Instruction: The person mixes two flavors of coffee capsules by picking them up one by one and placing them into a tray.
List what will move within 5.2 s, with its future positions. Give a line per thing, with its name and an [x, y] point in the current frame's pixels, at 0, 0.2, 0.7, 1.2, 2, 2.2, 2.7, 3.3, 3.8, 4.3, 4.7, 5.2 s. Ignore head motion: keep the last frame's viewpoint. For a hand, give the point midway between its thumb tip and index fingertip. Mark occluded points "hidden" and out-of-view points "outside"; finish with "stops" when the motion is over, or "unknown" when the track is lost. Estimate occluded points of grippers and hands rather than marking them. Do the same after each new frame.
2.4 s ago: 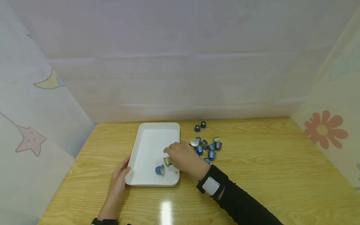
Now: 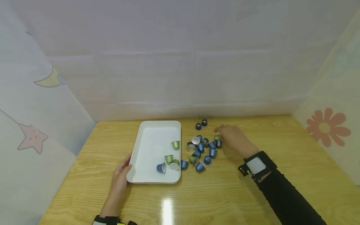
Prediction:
green coffee capsule: [218, 137] [218, 137] [217, 138] [218, 138] [216, 135] [214, 134] [205, 141] [196, 146] [191, 150] [185, 155] [177, 160] [171, 169]
right hand: [222, 135] [225, 135] [222, 137] [223, 138] [219, 136] [216, 136] [208, 140] [201, 147] [196, 153] [187, 155] [179, 161] [172, 170]

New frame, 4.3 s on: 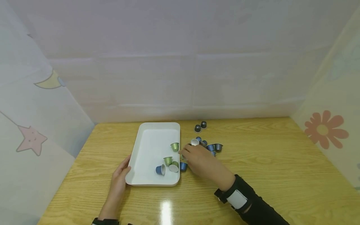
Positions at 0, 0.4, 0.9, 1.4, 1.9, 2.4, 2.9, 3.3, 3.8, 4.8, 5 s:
green coffee capsule: [184, 157] [176, 162] [170, 171] [169, 173] [168, 174] [169, 176] [172, 174] stops
right hand: [186, 157] [178, 163] [171, 171] [171, 173] [169, 174] [172, 173] [175, 170] [180, 164] [189, 155] [213, 141] [217, 141]

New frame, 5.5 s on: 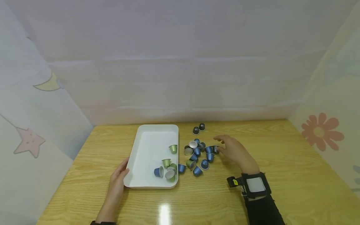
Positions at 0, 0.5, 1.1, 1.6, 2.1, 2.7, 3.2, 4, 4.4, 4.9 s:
dark gray coffee capsule: [215, 149] [216, 149] [216, 148] [217, 147] [215, 144] [205, 147] [194, 152] [176, 166] [170, 174] [169, 174]
right hand: [220, 144] [219, 149] [218, 150] [220, 148] [217, 145] [206, 149] [196, 154] [177, 167] [171, 175] [171, 175]

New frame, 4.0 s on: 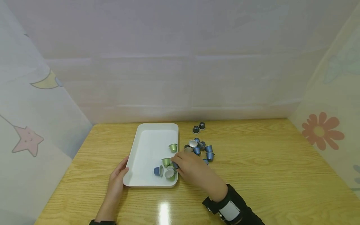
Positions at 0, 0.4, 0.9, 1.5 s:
dark gray coffee capsule: [175, 165] [169, 173] [169, 173] [165, 173]
right hand: [177, 166] [171, 174] stops

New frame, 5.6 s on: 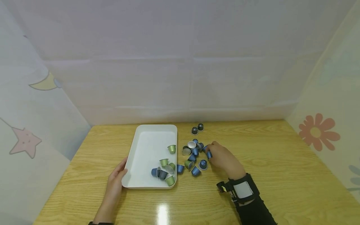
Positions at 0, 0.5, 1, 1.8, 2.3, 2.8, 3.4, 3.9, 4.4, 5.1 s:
blue coffee capsule: [209, 155] [207, 153] [199, 155] [179, 162] [170, 172] [167, 175] [167, 175] [170, 172] stops
right hand: [212, 156] [210, 154] [201, 157] [182, 163] [174, 171] [170, 175] [171, 174] [173, 172] [179, 166] [194, 154]

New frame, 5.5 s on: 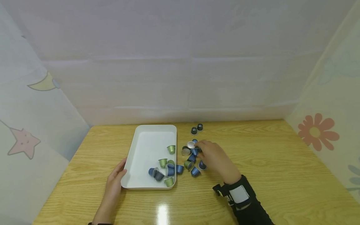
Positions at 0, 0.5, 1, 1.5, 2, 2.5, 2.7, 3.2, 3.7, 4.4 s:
blue coffee capsule: [206, 150] [206, 150] [206, 149] [207, 150] [208, 150] [207, 149] [206, 148] [201, 148] [186, 153] [172, 160]
right hand: [200, 152] [204, 151] [208, 150] [210, 151] [210, 151] [209, 151] [209, 150] [203, 150] [189, 154] [175, 161]

